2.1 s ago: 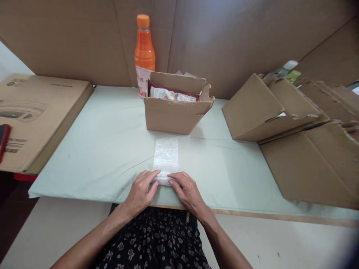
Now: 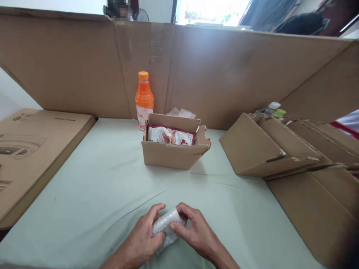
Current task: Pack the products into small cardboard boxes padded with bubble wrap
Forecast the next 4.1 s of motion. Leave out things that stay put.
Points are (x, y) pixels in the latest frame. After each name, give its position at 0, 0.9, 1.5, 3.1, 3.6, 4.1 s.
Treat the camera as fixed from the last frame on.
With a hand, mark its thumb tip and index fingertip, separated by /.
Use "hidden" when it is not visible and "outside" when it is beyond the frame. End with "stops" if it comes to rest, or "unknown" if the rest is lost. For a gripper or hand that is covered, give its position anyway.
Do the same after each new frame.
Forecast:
bubble wrap strip: (167, 226) (169, 143) (170, 142) (50, 129) hidden hidden
small cardboard box with white and red pouches: (173, 146) (176, 146) (176, 144) (29, 131) (56, 118) (77, 108)
left hand: (160, 234)/(167, 208) (147, 153)/(156, 137) (142, 157)/(133, 141) (58, 158)/(9, 151) unknown
right hand: (171, 223)/(176, 222) (177, 141)/(177, 143) (211, 147)/(211, 145) (84, 137)/(88, 118) (123, 168)/(120, 160) (161, 185)/(156, 176)

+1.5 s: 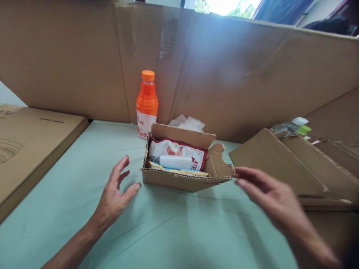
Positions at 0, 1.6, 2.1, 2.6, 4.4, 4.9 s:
bubble wrap strip: (176, 161) (18, 138) hidden hidden hidden hidden
small cardboard box with white and red pouches: (182, 163) outside (17, 129) (54, 114) stops
left hand: (138, 180)/(128, 157) (26, 179)/outside unknown
right hand: (230, 176)/(227, 169) (63, 151)/(72, 125) (115, 188)/(111, 176) (161, 214)/(155, 201) (202, 158)/(200, 148) (243, 160)/(240, 158)

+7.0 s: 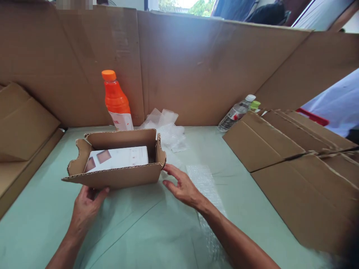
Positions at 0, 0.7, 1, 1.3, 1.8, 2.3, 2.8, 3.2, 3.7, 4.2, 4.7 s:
small cardboard box with white carton: (118, 161) (117, 170) stops
bubble wrap strip: (209, 202) (209, 202) (222, 243) (219, 239) (221, 266) (219, 264) (206, 216) (203, 225) (196, 239) (190, 242) outside
bubble wrap strip: hidden (192, 145) (211, 195) (209, 191) (208, 205) (206, 209) (208, 201) (205, 211) (197, 224) (191, 232) (173, 267)
left hand: (108, 184)/(101, 179) (130, 232)/(132, 219) outside/(220, 267) (211, 265)/(215, 264) outside outside (203, 209)/(206, 205) (196, 265)/(207, 250) (185, 253)/(189, 239) (181, 249)/(184, 233) outside/(170, 241)
right hand: (167, 181)/(159, 167) (205, 144)/(202, 145) (221, 198)/(219, 192) (219, 197)/(212, 188) (222, 215)/(217, 204) (221, 221)/(222, 208) (226, 263)/(218, 241) (219, 252)/(207, 245) outside/(201, 262) outside/(196, 255) outside/(190, 247)

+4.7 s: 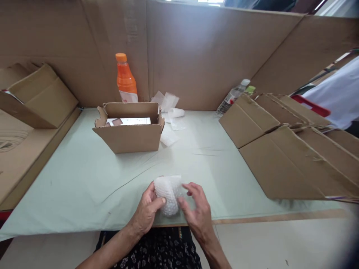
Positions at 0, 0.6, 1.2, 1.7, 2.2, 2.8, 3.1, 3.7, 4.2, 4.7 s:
small cardboard box with white carton: (130, 129) (130, 129) (130, 129) (135, 126) (138, 130) (138, 130) (138, 130) (136, 127) (144, 126) (73, 146)
bubble wrap strip: (168, 199) (159, 203) (158, 114) (161, 117) (161, 116) (159, 119) (157, 120) (155, 119) (158, 116) (76, 118)
bubble wrap strip: (168, 192) (160, 199) (154, 111) (157, 114) (160, 113) (159, 118) (156, 119) (155, 119) (158, 115) (75, 117)
left hand: (169, 197)/(167, 180) (154, 208)/(160, 186) (113, 134)/(106, 117) (112, 133)/(110, 124) (150, 115)/(155, 120) (149, 115)/(150, 120) (110, 103)/(117, 103) (103, 137)/(99, 129) (124, 138)/(120, 131) (53, 176)/(42, 171)
right hand: (181, 195)/(181, 185) (165, 194)/(163, 180) (159, 105)/(161, 106) (164, 106)/(164, 104) (166, 109)/(168, 106) (157, 118)/(156, 116) (157, 123)/(159, 125) (162, 114)/(161, 118) (157, 136)/(161, 132) (86, 136)/(87, 129)

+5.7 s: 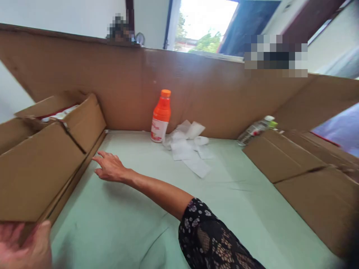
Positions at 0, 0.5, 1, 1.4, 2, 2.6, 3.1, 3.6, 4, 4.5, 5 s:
small cardboard box with red snack packets: (276, 155) (276, 155) (303, 165) (274, 200) (203, 178) (192, 173) (196, 169) (203, 159) stops
bubble wrap strip: hidden hidden hidden hidden hidden (211, 141) (244, 199) (244, 199) (248, 209) (203, 242) (201, 256)
right hand: (98, 170)/(93, 160) (195, 170)/(193, 167) (303, 153)/(307, 164) (301, 215)/(291, 210) (241, 190)/(222, 187) (214, 141)/(214, 139) (274, 217)/(269, 218) (236, 190)/(228, 174) (248, 220)/(248, 216) outside/(213, 265) outside

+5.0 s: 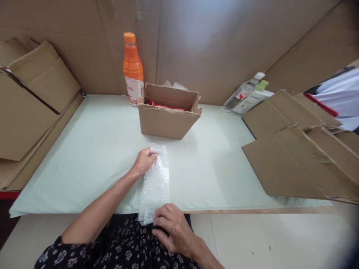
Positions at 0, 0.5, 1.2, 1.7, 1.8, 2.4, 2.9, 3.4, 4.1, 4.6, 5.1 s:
small cardboard box with red snack packets: (168, 114) (168, 114) (169, 106) stops
bubble wrap strip: (155, 185) (153, 185) (152, 189) (156, 189) (155, 189) (155, 176) (156, 172) (154, 174) (151, 173) (150, 186) (152, 185)
left hand: (156, 155)/(157, 158) (156, 152)/(159, 150) (146, 127)/(142, 117) (152, 197)/(159, 189) (152, 197)/(158, 189) (134, 207)/(143, 187) (140, 194)/(147, 182) (143, 191)/(147, 182) (142, 182)/(143, 173) (146, 184)/(150, 175) (149, 182)/(150, 179)
right hand: (154, 230)/(153, 229) (172, 257)/(160, 257) (183, 124)/(183, 122) (155, 155)/(152, 148) (162, 155)/(157, 147) (165, 196)/(162, 188) (165, 204)/(161, 196) (166, 196)/(162, 187) (160, 190)/(154, 183) (163, 182)/(163, 172) (153, 189)/(153, 187)

